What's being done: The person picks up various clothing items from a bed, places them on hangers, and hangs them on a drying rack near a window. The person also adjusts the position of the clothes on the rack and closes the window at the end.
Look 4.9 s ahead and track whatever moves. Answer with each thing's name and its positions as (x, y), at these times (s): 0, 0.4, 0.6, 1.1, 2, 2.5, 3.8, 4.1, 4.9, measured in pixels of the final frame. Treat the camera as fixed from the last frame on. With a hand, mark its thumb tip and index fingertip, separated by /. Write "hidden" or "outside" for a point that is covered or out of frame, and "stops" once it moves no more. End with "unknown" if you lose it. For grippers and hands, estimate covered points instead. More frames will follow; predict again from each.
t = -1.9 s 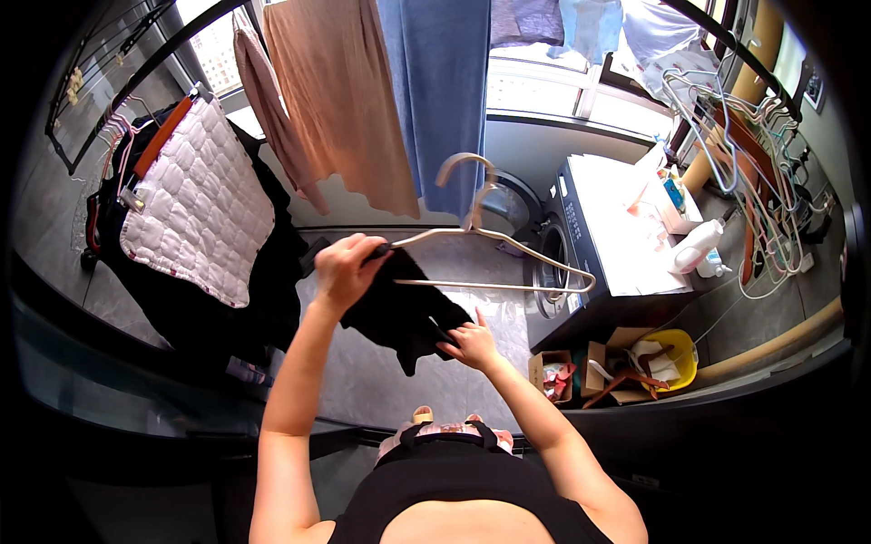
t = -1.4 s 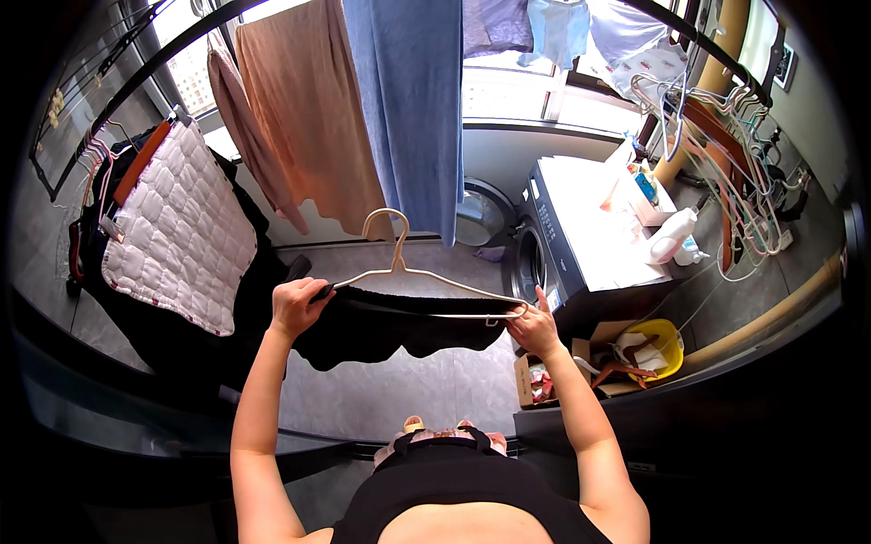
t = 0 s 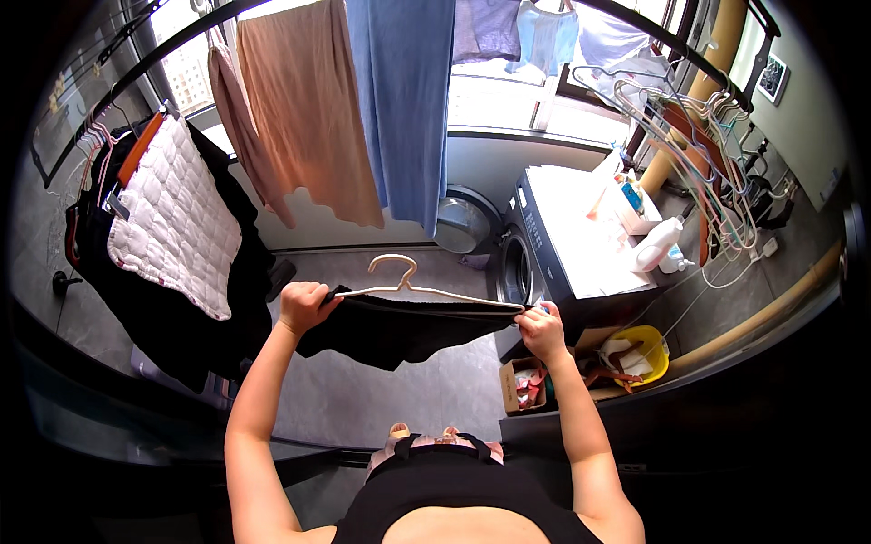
small black garment: (406, 330) (410, 326) (417, 320) (466, 218) (599, 175) (623, 165) stops
beige clothes hanger: (404, 287) (403, 271) (416, 264) (506, 102) (660, 93) (659, 133) hidden hidden hidden
white quilted cloth on wooden clip hanger: (177, 218) (177, 218) (177, 218) (177, 218) (177, 218) (177, 218) (177, 218) (177, 218) (180, 200)
bunch of dark clothes on hangers: (184, 333) (184, 333) (184, 333) (184, 333) (184, 333) (184, 333) (184, 333) (184, 333) (164, 252)
left hand: (341, 298)/(319, 301) (345, 289)/(322, 293) (357, 271)/(336, 275) (410, 232)/(399, 208) (452, 269)/(450, 249) (436, 277)/(434, 259) (115, 211)/(122, 211) (77, 204)/(71, 206) (141, 197)/(124, 198)
right hand: (522, 323)/(518, 320) (512, 328)/(506, 306) (511, 320)/(505, 298) (549, 241)/(540, 241) (649, 168)/(640, 178) (613, 203)/(652, 188) (151, 174)/(162, 139) (170, 162)/(166, 136) (146, 160)/(160, 136)

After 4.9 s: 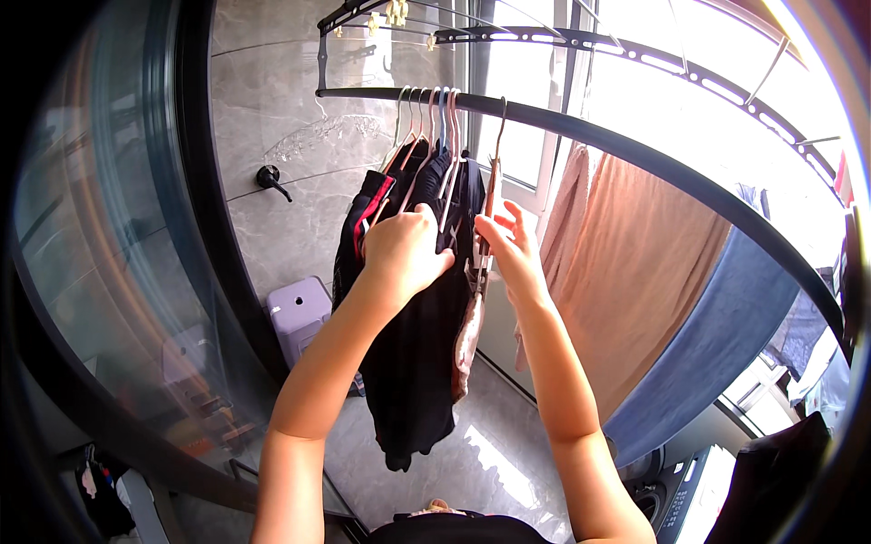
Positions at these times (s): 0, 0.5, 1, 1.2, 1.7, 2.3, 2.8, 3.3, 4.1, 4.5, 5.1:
white quilted cloth on wooden clip hanger: (475, 292) (450, 306) (454, 263) (458, 286) (458, 286) (458, 286) hidden hidden hidden hidden hidden
bunch of dark clothes on hangers: (412, 320) (388, 332) (363, 323) (363, 282) (294, 139) stops
black drying rack rail: (653, 160) (653, 160) (653, 160) (653, 160) (653, 160) (653, 160) (653, 160) (408, 82) (397, 59) (378, 50) (370, 33)
black crank handle: (279, 188) (279, 188) (279, 188) (279, 188) (279, 188) (279, 188) (280, 189) (256, 177) (268, 163) (251, 167) (261, 162)
left hand: (445, 254)/(420, 230) (429, 236)/(410, 206) (370, 261)/(319, 214) (335, 292)/(324, 255) (256, 324)/(268, 321) (255, 293)/(263, 291) (265, 246)/(271, 246) (255, 236)/(260, 236) (260, 230)/(264, 229) (256, 233)/(260, 232) (259, 238)/(263, 238)
right hand: (480, 219)/(503, 202) (453, 214)/(470, 194) (381, 236)/(398, 199) (284, 332)/(265, 306) (272, 253)/(274, 234) (306, 219)/(310, 211) (299, 216)/(310, 212) (257, 194)/(264, 202) (290, 167)/(291, 179) (262, 174)/(265, 184) (280, 162)/(282, 172)

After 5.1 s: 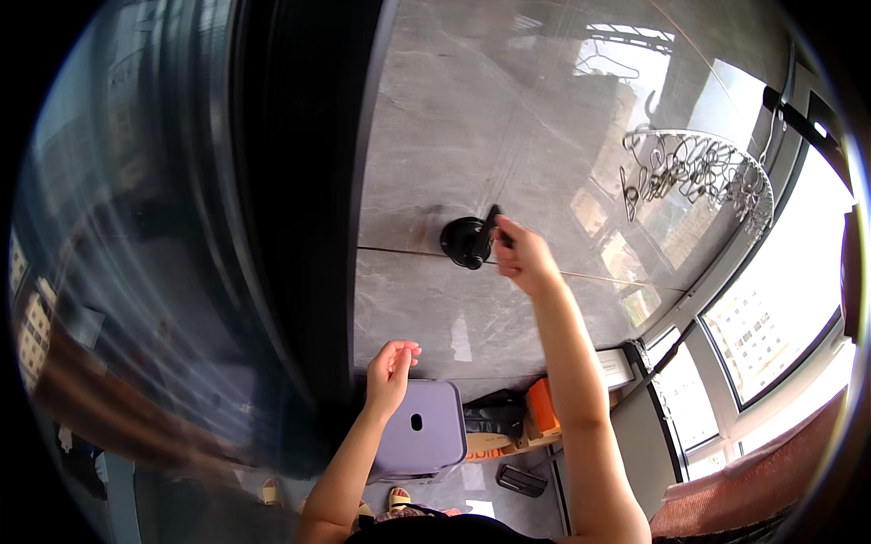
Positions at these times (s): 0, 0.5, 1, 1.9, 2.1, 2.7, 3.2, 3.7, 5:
black crank handle: (487, 228) (478, 225) (454, 235) (481, 279) (450, 235) (462, 228) (461, 262) (475, 277) (513, 232)
left hand: (408, 349)/(415, 350) (399, 342)/(406, 340) (403, 357)/(410, 355) (420, 347)/(425, 344) (413, 348)/(418, 345) (409, 319)/(413, 302) (407, 339)/(405, 323) stops
right hand: (502, 213)/(503, 242) (476, 211)/(476, 238) (433, 228)/(433, 254) (455, 308)/(453, 319) (436, 233)/(436, 259) (452, 222)/(449, 247) (417, 267)/(414, 289) (447, 301)/(442, 318) (520, 225)/(510, 246)

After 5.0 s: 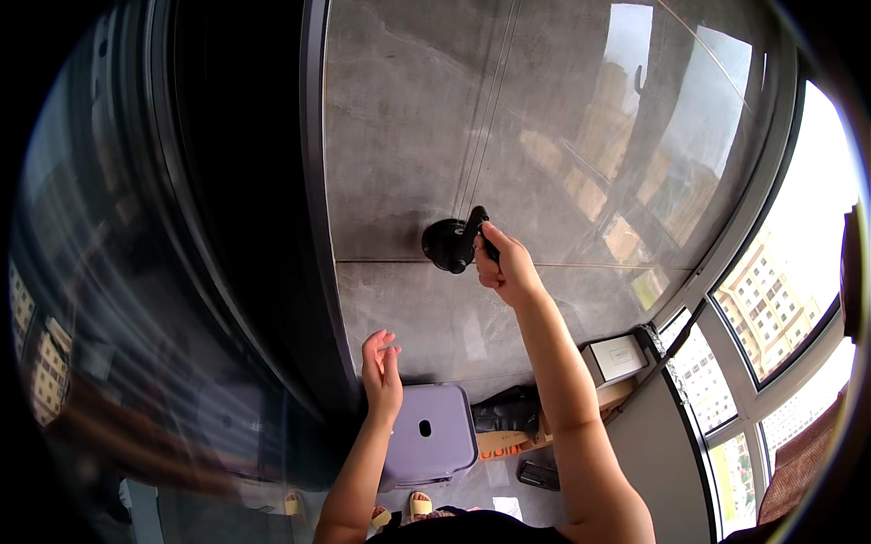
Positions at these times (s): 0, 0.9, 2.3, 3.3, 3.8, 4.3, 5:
black crank handle: (472, 231) (428, 274) (452, 286) (476, 230) (493, 248) (472, 275) (426, 275)
left hand: (389, 349)/(384, 332) (388, 355)/(382, 339) (401, 356)/(393, 340) (393, 349)/(385, 333) (391, 352)/(383, 334) (405, 359)/(397, 342) (393, 359)/(385, 342)
right hand: (489, 221)/(481, 243) (401, 289)/(400, 308) (445, 310)/(441, 326) (495, 219)/(489, 238) (526, 247)/(519, 262) (490, 299)/(482, 314) (401, 292)/(398, 311)

